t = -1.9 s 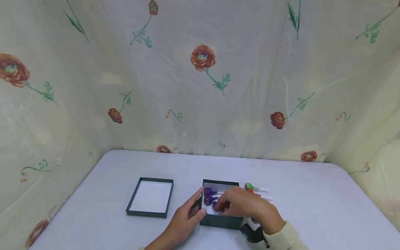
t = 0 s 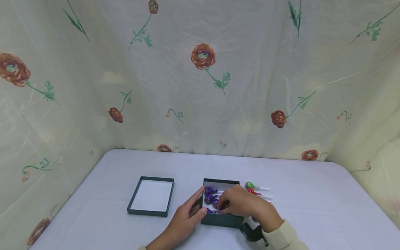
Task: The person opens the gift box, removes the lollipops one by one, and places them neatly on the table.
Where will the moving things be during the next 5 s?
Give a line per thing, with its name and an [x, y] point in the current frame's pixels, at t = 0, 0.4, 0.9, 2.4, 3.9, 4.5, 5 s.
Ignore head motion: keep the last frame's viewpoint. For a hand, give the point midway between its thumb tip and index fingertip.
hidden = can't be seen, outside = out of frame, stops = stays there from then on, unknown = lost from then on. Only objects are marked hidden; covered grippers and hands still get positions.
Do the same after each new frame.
purple lollipop: hidden hidden [223, 203] [263, 178] [271, 191] stops
right hand: [221, 206] [221, 205] [220, 202] [258, 176] [268, 186] stops

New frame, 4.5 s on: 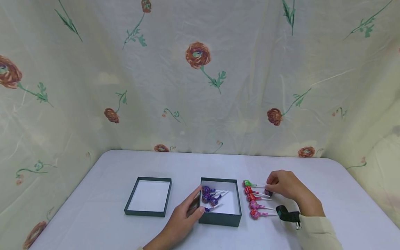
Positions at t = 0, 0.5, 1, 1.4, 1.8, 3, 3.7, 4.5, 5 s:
right hand: [266, 182] [265, 184] [266, 186] [264, 183] [258, 179] [215, 195] [211, 202] [211, 205] [212, 205]

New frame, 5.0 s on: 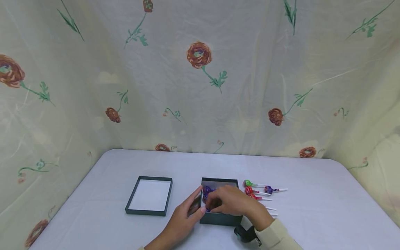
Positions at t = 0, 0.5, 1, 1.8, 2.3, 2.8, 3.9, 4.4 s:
purple lollipop: [209, 210] [209, 209] [209, 208] [210, 201] [224, 191] [245, 184] [274, 187] [273, 193]
right hand: [213, 205] [212, 204] [213, 203] [214, 196] [225, 186] [244, 180] [269, 186] [270, 189]

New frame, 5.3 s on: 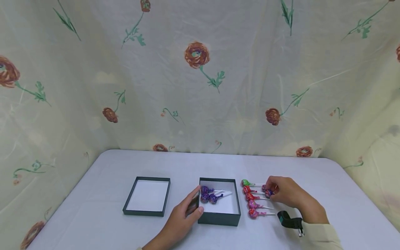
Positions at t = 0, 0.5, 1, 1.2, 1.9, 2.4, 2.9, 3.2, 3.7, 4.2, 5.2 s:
right hand: [268, 189] [267, 190] [268, 189] [268, 189] [256, 184] [242, 182] [230, 181] [224, 182] [217, 188] [215, 191] [216, 197]

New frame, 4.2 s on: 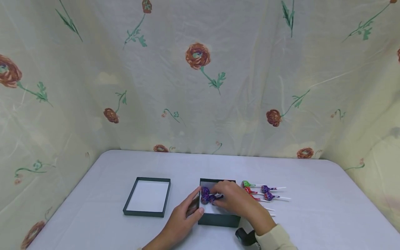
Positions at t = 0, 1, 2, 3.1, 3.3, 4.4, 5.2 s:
purple lollipop: [214, 199] [215, 200] [216, 197] [224, 187] [233, 187] [266, 189] [270, 198]
right hand: [216, 192] [216, 198] [215, 194] [222, 184] [232, 183] [262, 187] [269, 194]

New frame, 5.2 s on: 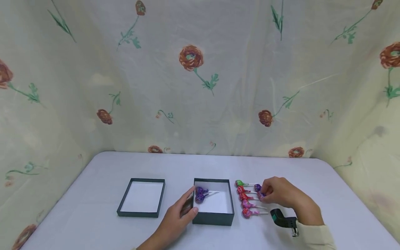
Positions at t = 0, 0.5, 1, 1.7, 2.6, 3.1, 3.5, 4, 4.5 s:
right hand: [262, 193] [263, 195] [263, 196] [264, 196] [243, 187] [225, 183] [215, 184] [207, 188] [207, 192]

